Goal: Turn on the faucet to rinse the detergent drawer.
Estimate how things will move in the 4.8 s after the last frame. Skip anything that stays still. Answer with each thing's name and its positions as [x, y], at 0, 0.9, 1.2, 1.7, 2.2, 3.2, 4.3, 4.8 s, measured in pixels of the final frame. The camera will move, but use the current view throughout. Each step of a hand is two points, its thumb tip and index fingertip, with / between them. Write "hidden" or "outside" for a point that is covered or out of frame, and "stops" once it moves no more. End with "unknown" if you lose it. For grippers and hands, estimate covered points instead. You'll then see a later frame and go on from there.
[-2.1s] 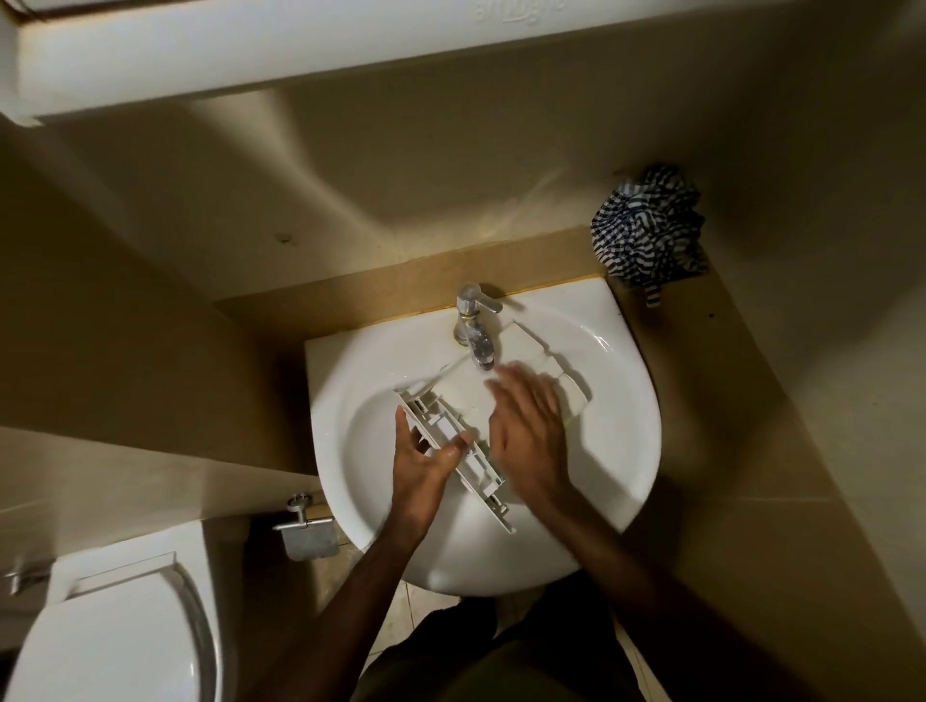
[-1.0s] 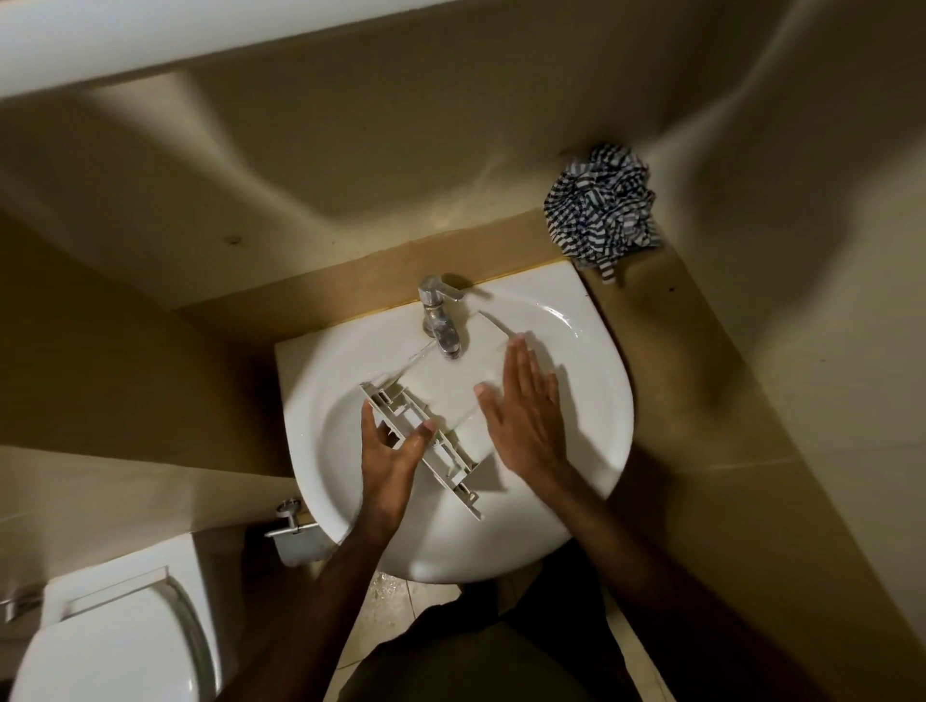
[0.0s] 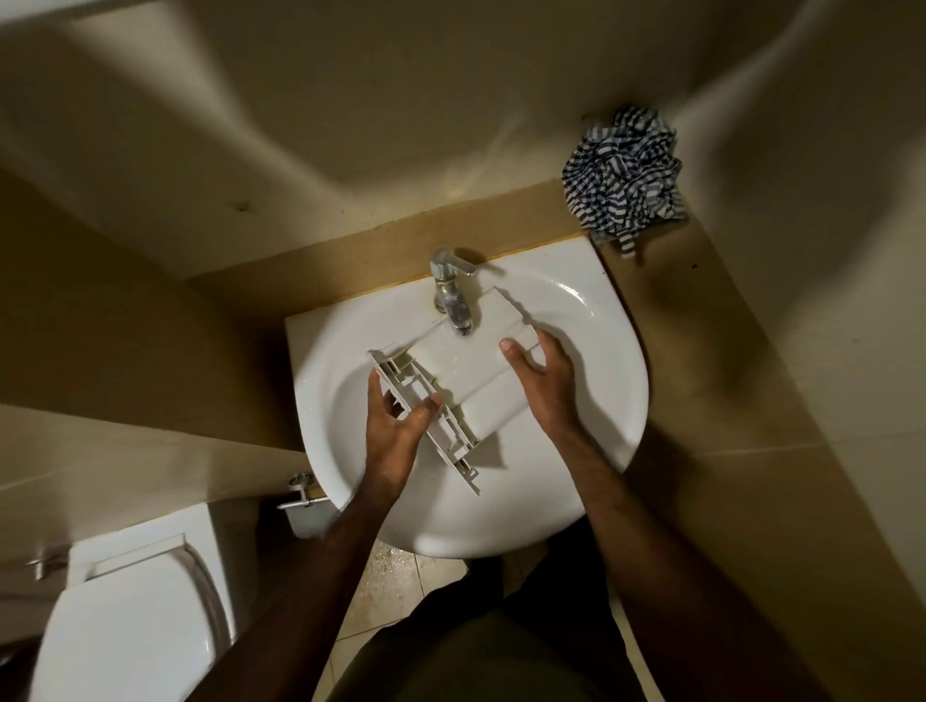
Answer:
left hand: [442, 398]/[404, 367] [438, 400]/[402, 368] [439, 398]/[402, 367] [441, 399]/[403, 366] [440, 397]/[403, 364] [437, 396]/[385, 355] [436, 392]/[377, 354] [438, 391]/[398, 353]
right hand: [509, 346]/[523, 331] [491, 365]/[498, 346] [492, 376]/[495, 341] [510, 394]/[547, 367] [528, 356]/[548, 347] [558, 353]/[542, 366] [526, 365]/[554, 383] [473, 393]/[495, 351]

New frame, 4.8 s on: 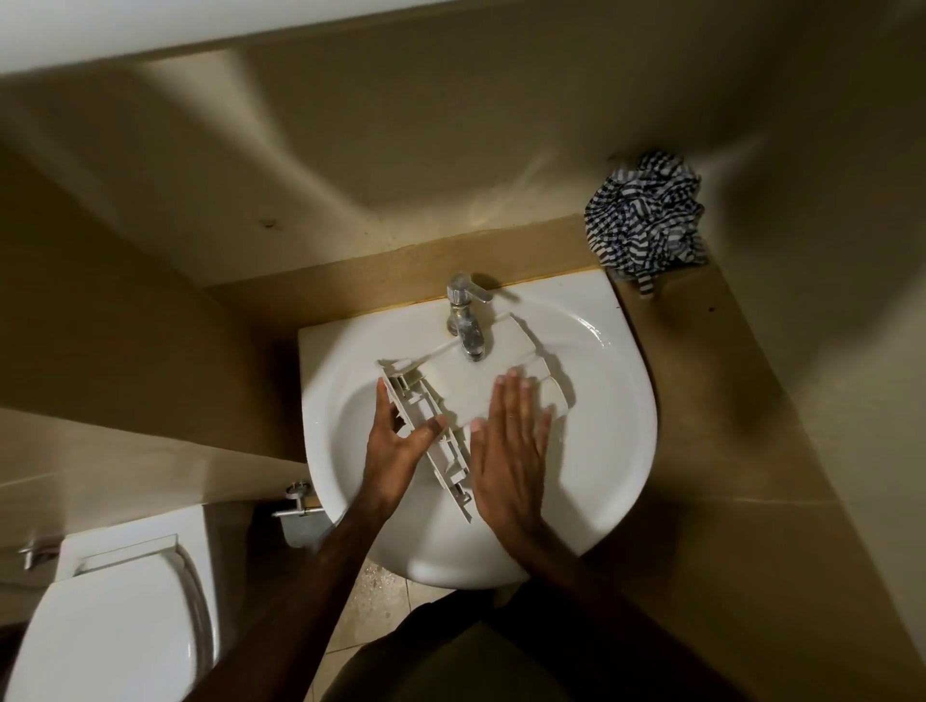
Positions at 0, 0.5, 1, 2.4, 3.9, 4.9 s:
left hand: [449, 417]/[410, 373] [454, 418]/[413, 375] [457, 418]/[418, 376] [462, 416]/[419, 374] [458, 419]/[419, 376] [446, 437]/[411, 401]
right hand: [482, 419]/[508, 379] [481, 419]/[472, 380] [494, 457]/[492, 415] [501, 430]/[514, 392] [525, 410]/[514, 409] [430, 488]/[455, 425]

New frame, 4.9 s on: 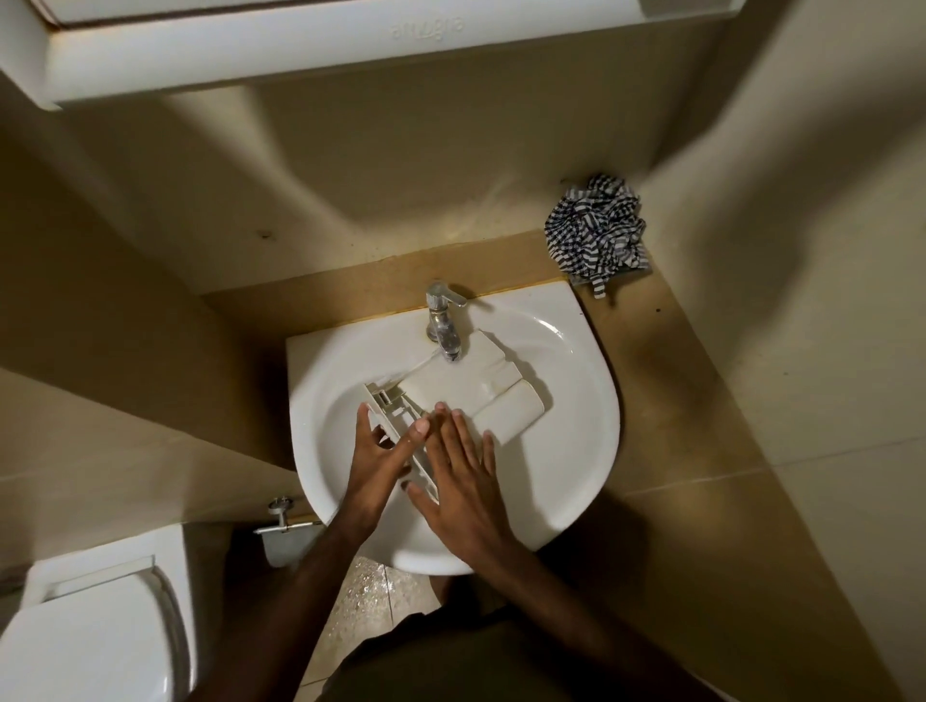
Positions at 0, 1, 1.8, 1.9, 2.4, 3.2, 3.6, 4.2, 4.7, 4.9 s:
white detergent drawer with blue insert: [463, 402] [518, 404] [527, 355] [513, 355] [457, 363] [438, 352] [460, 355] [466, 363] [459, 373] [469, 368]
chrome faucet handle: [443, 295] [440, 294] [440, 316] hidden hidden hidden hidden hidden hidden hidden
left hand: [427, 425]/[394, 397] [408, 341]/[429, 310] [429, 359]/[465, 302] [439, 377]/[466, 316] [431, 368]/[430, 354] [413, 364]/[402, 340] [436, 382]/[426, 362] [446, 396]/[437, 381] [438, 391]/[430, 379] [443, 399]/[437, 387]
right hand: [413, 478]/[435, 418] [580, 368]/[564, 365] [591, 295]/[567, 297] [574, 293]/[550, 298] [528, 231]/[494, 267] [520, 363]/[522, 356] [530, 375]/[525, 389] [535, 375]/[533, 378] [521, 380]/[518, 385] [537, 384]/[535, 378]

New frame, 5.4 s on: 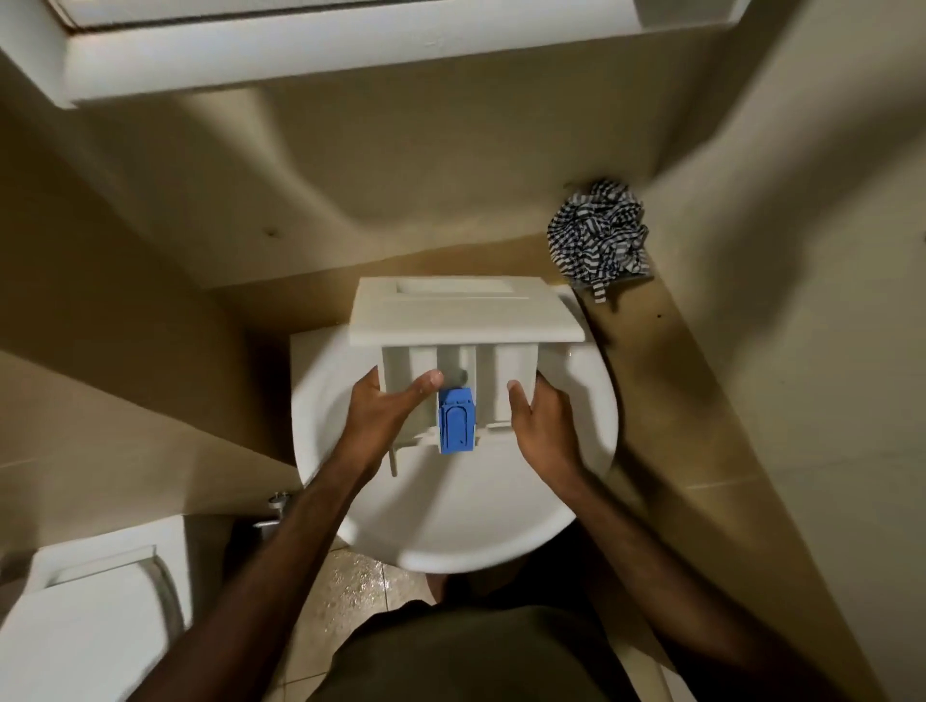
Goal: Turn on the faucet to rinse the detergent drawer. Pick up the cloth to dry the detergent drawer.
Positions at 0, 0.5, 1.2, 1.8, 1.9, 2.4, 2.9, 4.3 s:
white detergent drawer with blue insert: [459, 365] [455, 362] [442, 381] [458, 373] [431, 370] [469, 364] [445, 377] [443, 389]
left hand: [441, 378]/[429, 364] [433, 395]/[422, 369] [421, 382]/[408, 380] [430, 387]/[411, 380] [420, 384]/[401, 375] [443, 382]/[430, 372] [407, 381]/[396, 353] [407, 412]/[405, 385]
right hand: [522, 375]/[524, 385] [525, 376]/[523, 379] [509, 384]/[512, 364] [513, 386]/[511, 385] [508, 385]/[509, 385] [522, 382]/[523, 389] [500, 404]/[503, 380] [648, 169]/[622, 159]

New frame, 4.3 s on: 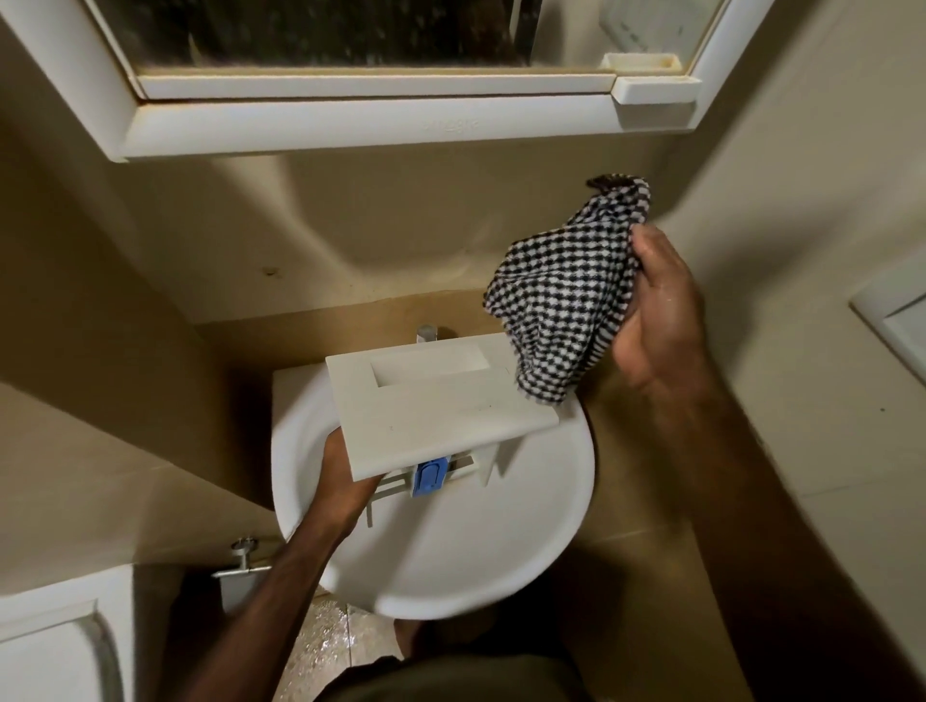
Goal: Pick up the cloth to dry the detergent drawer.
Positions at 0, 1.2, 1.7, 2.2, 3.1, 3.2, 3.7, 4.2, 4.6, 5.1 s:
white detergent drawer with blue insert: [435, 427] [432, 448] [443, 441] [439, 439] [441, 437] [442, 435] [437, 417] [437, 405] [439, 420] [420, 419]
black and white checkered cloth: [567, 294] [517, 418] [521, 290] [459, 370] [448, 371] [421, 371] [391, 396] [346, 416] [368, 384] [499, 374]
left hand: [401, 449]/[398, 422] [398, 465]/[402, 437] [410, 459]/[407, 434] [406, 457]/[409, 426] [409, 446]/[416, 420] [408, 444]/[415, 416] [387, 439]/[370, 407] [379, 446]/[382, 426] [390, 431]/[392, 401] [380, 433]/[383, 405]
right hand: [624, 236]/[602, 226] [510, 371]/[497, 357] [502, 315]/[526, 299] [479, 361]/[473, 341] [426, 371]/[423, 350] [412, 371]/[403, 348] [403, 432]/[381, 401] [374, 460]/[344, 419] [381, 425]/[364, 385] [503, 378]/[489, 348]

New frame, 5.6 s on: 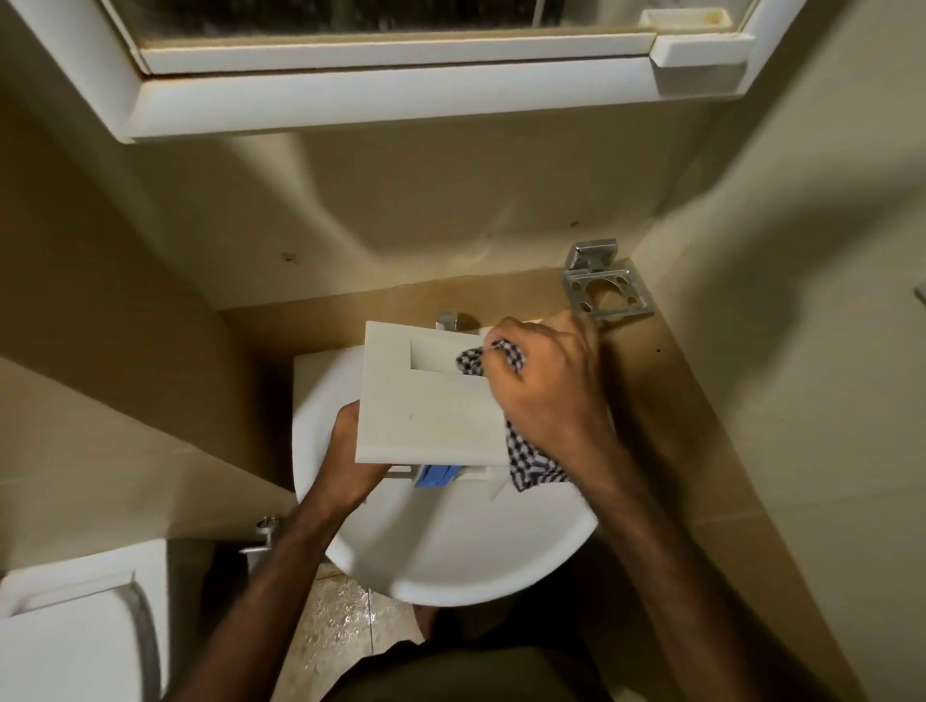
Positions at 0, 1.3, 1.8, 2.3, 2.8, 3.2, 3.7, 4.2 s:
white detergent drawer with blue insert: [451, 424] [436, 422] [427, 415] [457, 426] [477, 416] [456, 416] [425, 394] [429, 413]
black and white checkered cloth: [517, 412] [559, 390] [556, 403] [496, 403] [523, 427] [554, 511] [490, 443] [514, 504]
left hand: [409, 436]/[417, 435] [408, 404]/[389, 366] [381, 358]/[387, 352] [409, 367]/[437, 381] [426, 360]/[447, 372] [405, 362]/[419, 368] [374, 343]/[392, 351] [390, 354]/[396, 361]
right hand: [496, 345]/[484, 352] [530, 332]/[514, 314] [538, 383]/[564, 346] [486, 432]/[479, 387] [512, 399]/[503, 393] [504, 454]/[496, 457] [460, 382]/[453, 371] [489, 454]/[462, 443]

